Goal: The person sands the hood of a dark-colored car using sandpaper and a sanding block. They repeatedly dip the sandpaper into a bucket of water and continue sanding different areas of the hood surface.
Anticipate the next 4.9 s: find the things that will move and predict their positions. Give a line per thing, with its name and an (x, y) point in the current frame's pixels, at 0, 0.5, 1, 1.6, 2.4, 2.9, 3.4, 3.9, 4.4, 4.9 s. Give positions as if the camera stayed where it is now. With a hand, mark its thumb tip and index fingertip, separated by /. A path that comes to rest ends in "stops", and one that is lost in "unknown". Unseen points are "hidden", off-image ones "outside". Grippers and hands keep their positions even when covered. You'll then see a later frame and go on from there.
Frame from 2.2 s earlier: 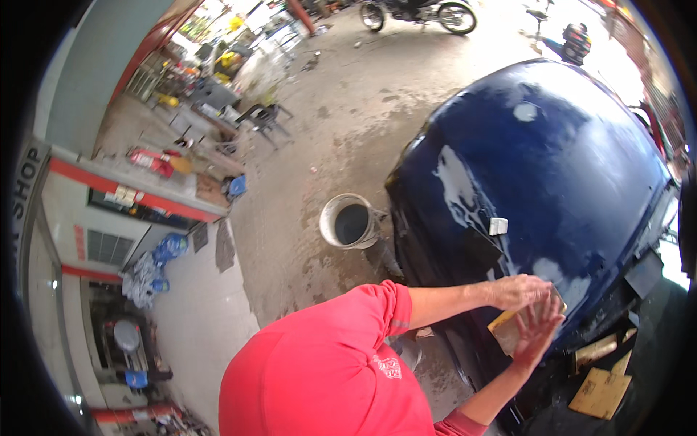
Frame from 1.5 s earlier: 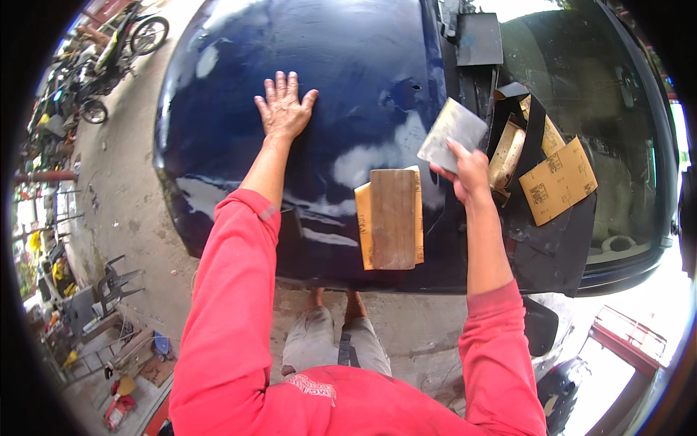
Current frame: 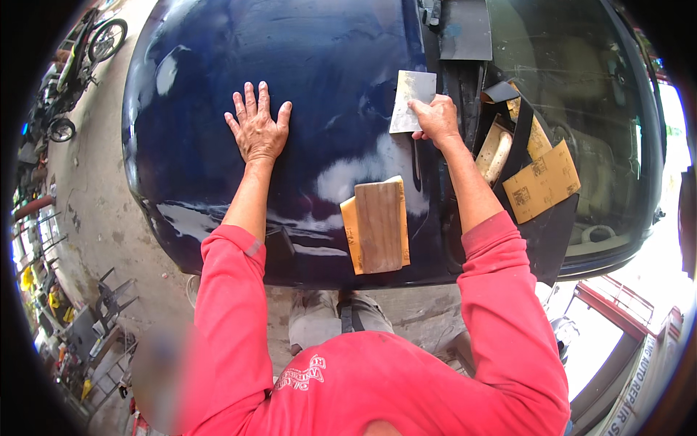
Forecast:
thin gray rectangular scraper sheet: (413, 101) (409, 94) (413, 96) (408, 92) (413, 94) (416, 90) (419, 80) (365, 81) (360, 118) (358, 125)
right hand: (411, 102)/(420, 116) (406, 91)/(411, 107) (407, 94)/(413, 108) (409, 96)/(416, 110) (408, 89)/(417, 101) (414, 88)/(419, 102) (419, 82)/(424, 89) (360, 114)/(364, 101) (417, 136)/(442, 127) (415, 135)/(434, 128)

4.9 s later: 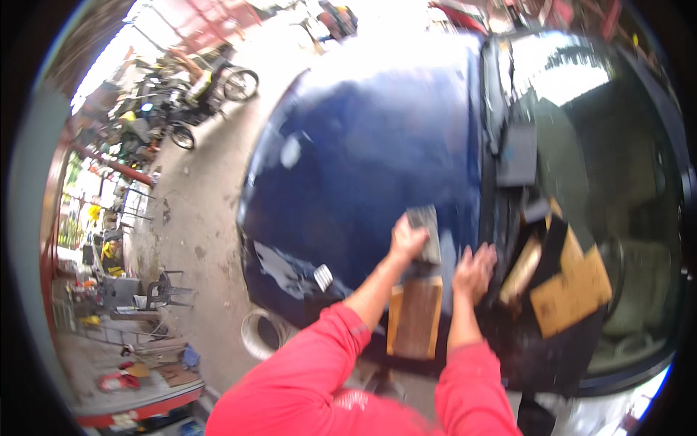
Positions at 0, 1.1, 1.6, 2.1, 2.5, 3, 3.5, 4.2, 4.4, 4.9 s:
thin gray rectangular scraper sheet: (424, 234) (429, 230) (437, 212) (432, 215) (435, 206) (431, 203) (439, 205) (443, 202) (441, 199) (432, 202)
left hand: (427, 229)/(423, 215) (427, 216)/(426, 200) (428, 209)/(428, 195) (433, 202)/(434, 189) (435, 201)/(437, 186) (437, 199)/(440, 185) (438, 202)/(440, 189) (438, 196)/(440, 185) (439, 194)/(439, 182) (443, 194)/(444, 180)

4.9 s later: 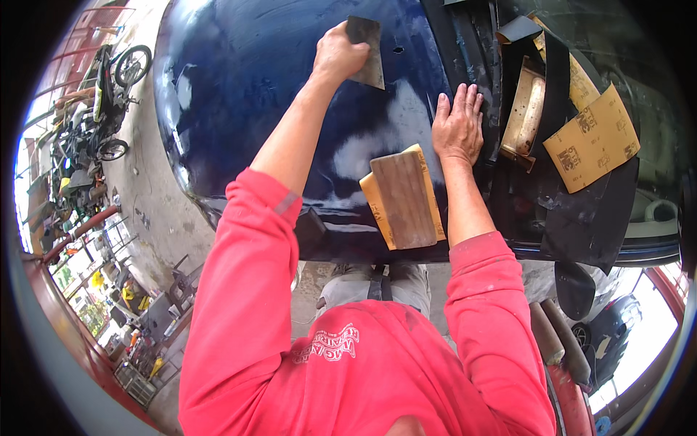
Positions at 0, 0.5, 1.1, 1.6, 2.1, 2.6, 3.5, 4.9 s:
thin gray rectangular scraper sheet: (366, 52) (360, 88) (393, 91) (391, 87) (380, 75) (382, 76) (379, 79) (380, 63)
left hand: (375, 38)/(370, 22) (363, 84)/(359, 74) (385, 92)/(362, 62) (378, 79)/(361, 54) (368, 74)/(356, 49) (372, 75)/(358, 47) (369, 78)/(358, 52) (375, 60)/(365, 33)

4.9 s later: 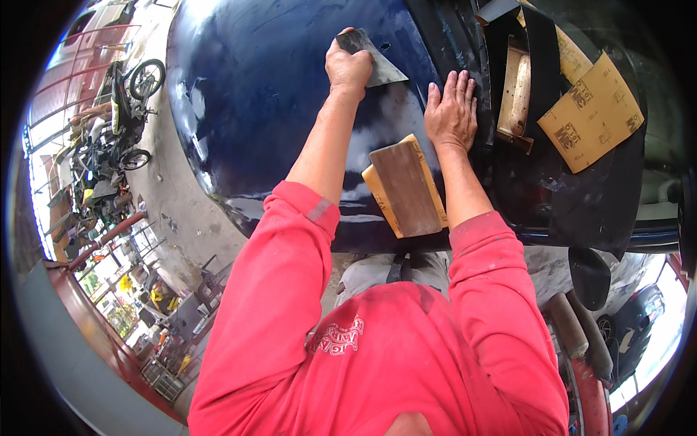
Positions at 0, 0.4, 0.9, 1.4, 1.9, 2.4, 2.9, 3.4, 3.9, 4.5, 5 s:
thin gray rectangular scraper sheet: (372, 60) (370, 65) (370, 65) (372, 58) (368, 70) (367, 64) (369, 62) (371, 52) (364, 54) (370, 54) (377, 74)
left hand: (367, 58)/(355, 33) (362, 60)/(349, 37) (363, 63)/(352, 41) (363, 57)/(355, 35) (365, 58)/(357, 35) (360, 56)/(352, 31) (366, 52)/(358, 28) (364, 52)/(356, 30) (360, 54)/(354, 30) (362, 50)/(357, 28) (368, 68)/(363, 57)

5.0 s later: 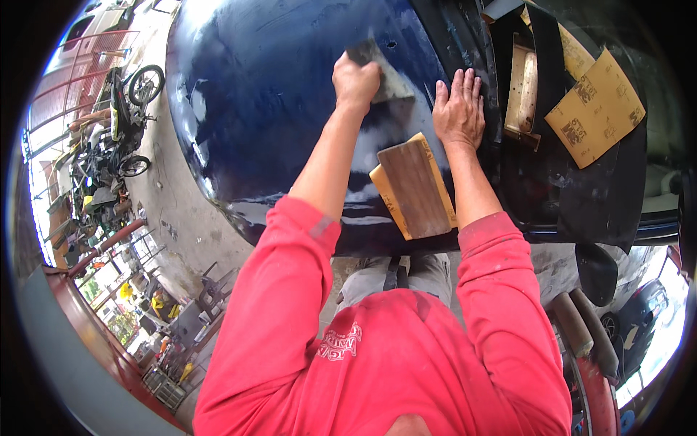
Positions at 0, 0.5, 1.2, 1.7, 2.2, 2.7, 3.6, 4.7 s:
thin gray rectangular scraper sheet: (382, 73) (378, 79) (376, 69) (384, 58) (376, 75) (372, 70) (384, 61) (371, 57)
left hand: (373, 68)/(368, 57) (375, 72)/(371, 58) (371, 68)/(366, 57) (375, 58)/(372, 50) (373, 58)/(368, 49) (367, 60)/(360, 50) (373, 58)/(369, 48) (364, 50)/(358, 42)

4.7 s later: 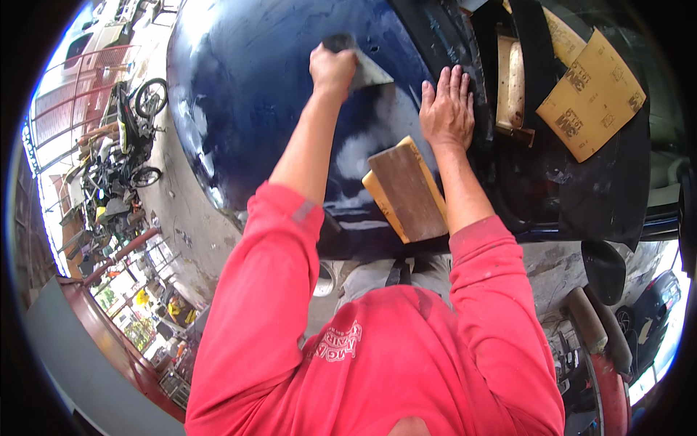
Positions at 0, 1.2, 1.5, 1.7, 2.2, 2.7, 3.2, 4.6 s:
thin gray rectangular scraper sheet: (358, 62) (350, 58) (347, 59) (357, 52) (355, 51) (348, 50) (365, 87) (364, 77)
left hand: (350, 56)/(344, 48) (350, 55)/(344, 47) (350, 48)/(346, 40) (355, 52)/(350, 43) (345, 44)/(338, 32) (348, 41)/(354, 30) (363, 86)/(340, 63) (361, 75)/(350, 53)

